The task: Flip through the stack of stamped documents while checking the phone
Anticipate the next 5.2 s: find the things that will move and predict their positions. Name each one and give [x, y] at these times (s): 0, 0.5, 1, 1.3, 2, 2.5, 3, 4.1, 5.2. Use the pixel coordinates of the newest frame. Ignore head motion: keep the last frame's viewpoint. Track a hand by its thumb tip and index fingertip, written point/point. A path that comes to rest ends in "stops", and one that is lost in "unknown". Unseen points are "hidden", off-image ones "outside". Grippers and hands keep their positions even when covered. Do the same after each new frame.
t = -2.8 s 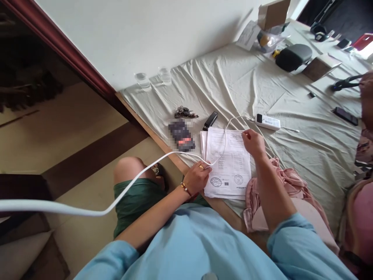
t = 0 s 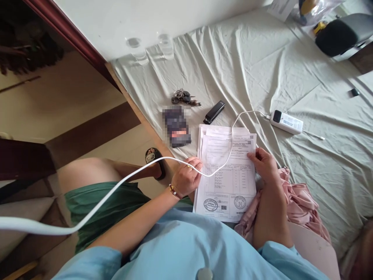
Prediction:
white power bank: [287, 122] [287, 122] [283, 121] [282, 119] [200, 59] [172, 73] [177, 73] stops
white charging cable: [163, 158] [167, 152] [152, 121] [138, 113] [75, 94] [64, 115] [75, 134] [122, 146] [122, 146]
left hand: [200, 170]/[206, 165] [209, 177]/[210, 167] [201, 144]/[202, 143] [191, 131]/[194, 132] [76, 77]/[88, 86] [52, 96]/[67, 104] [64, 130]/[55, 135] [202, 160]/[208, 158] [197, 152]/[197, 154]
right hand: [247, 154]/[251, 157] [250, 155]/[252, 158] [282, 131]/[287, 112] [274, 119]/[278, 116] [199, 73]/[194, 50] [170, 76]/[163, 66] [177, 77]/[161, 53] [244, 149]/[248, 149] [261, 145]/[261, 146]

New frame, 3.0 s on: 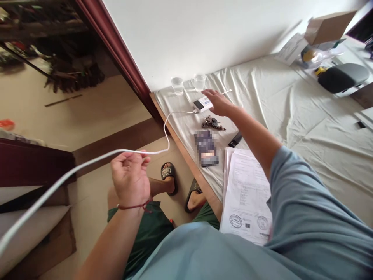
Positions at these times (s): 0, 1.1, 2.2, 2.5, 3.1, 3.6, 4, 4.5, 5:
stack of stamped documents: [247, 194] [249, 192] [256, 188] [256, 188] [250, 191] stops
white charging cable: [125, 151] [157, 163] stops
left hand: [142, 153]/[133, 156] [231, 181]/[236, 179] [228, 173]/[226, 174] [227, 173]/[227, 172] [228, 173]/[228, 172] [228, 174]/[228, 173] [229, 175]/[228, 176] stops
right hand: [212, 108]/[202, 92] [270, 172]/[272, 173] [286, 170]/[284, 170] [288, 170]/[286, 172] [277, 171]/[274, 170] [276, 171]/[273, 170] [276, 170]/[273, 170] [274, 170]/[270, 168] [279, 171]/[276, 164]

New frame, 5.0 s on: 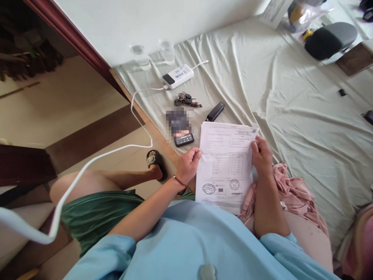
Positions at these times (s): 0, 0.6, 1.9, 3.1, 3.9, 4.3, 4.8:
left hand: [201, 153]/[201, 156] [197, 152]/[202, 151] [203, 142]/[204, 144] [203, 141]/[206, 145] unknown
right hand: [252, 143]/[252, 137] [253, 151]/[252, 152] [253, 153]/[255, 156] [249, 150]/[249, 152] stops

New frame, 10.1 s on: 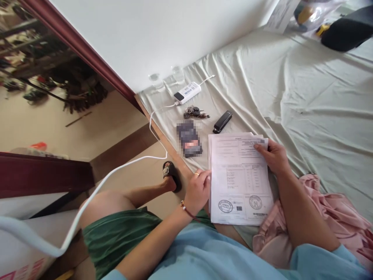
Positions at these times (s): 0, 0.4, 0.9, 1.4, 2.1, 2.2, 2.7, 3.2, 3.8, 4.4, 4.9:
left hand: [208, 177]/[213, 173] [209, 167]/[206, 160] [211, 170]/[209, 178] [204, 168]/[205, 172] [206, 171]/[208, 178] [206, 171]/[208, 178] [205, 170]/[209, 176] [205, 170]/[209, 169] [205, 169]/[208, 170] [202, 166]/[203, 170] [204, 166]/[200, 171]

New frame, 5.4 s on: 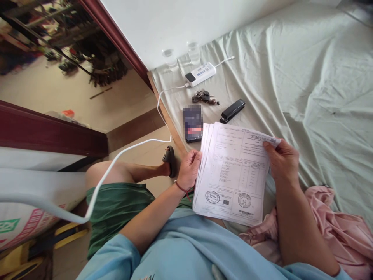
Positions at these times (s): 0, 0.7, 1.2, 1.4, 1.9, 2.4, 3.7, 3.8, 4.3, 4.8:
stack of stamped documents: [233, 172] [234, 172] [234, 172] [234, 172] [234, 172] [232, 172] [231, 176] [231, 176] [231, 176] [234, 164]
left hand: [202, 152]/[200, 161] [203, 154]/[203, 160] [202, 154]/[202, 161] [201, 155]/[201, 162] [203, 156]/[204, 162] [202, 154]/[202, 161] [202, 153]/[202, 161] [201, 152]/[202, 162] [205, 160]/[205, 164] [211, 174]/[216, 174]
right hand: [263, 142]/[264, 142] [264, 142]/[264, 141] [265, 141]/[266, 140] [265, 141]/[266, 140] [265, 141]/[265, 141] [265, 141]/[263, 141] [260, 143]/[258, 146] [260, 143]/[258, 145] [261, 143]/[262, 136] [257, 146]/[255, 136]

